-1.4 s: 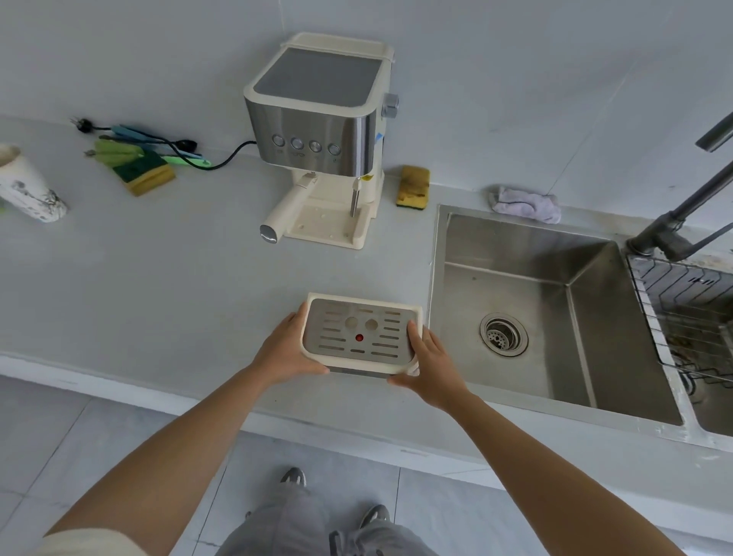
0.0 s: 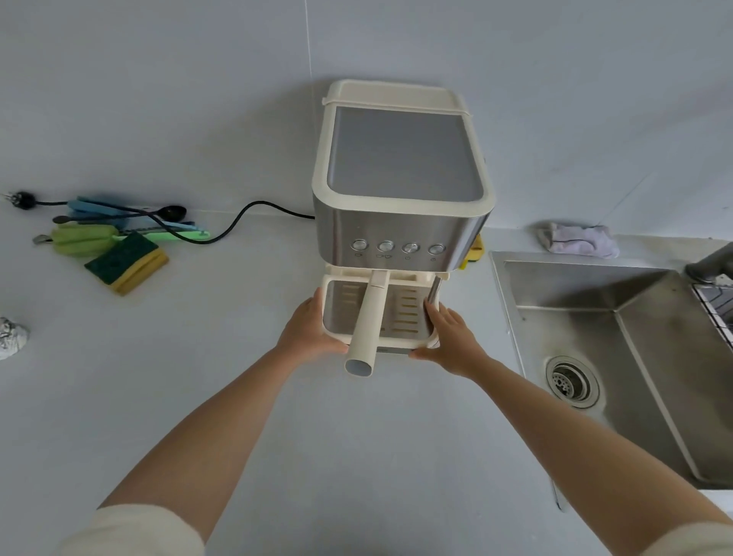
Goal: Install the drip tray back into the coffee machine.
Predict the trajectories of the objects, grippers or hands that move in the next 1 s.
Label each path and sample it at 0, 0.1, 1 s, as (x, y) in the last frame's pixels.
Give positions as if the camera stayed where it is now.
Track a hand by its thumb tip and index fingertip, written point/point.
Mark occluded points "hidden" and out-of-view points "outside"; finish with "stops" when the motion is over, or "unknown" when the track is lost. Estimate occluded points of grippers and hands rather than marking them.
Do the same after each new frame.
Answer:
right hand: (406, 350)/(423, 296) (407, 343)/(422, 292) (405, 335)/(426, 284)

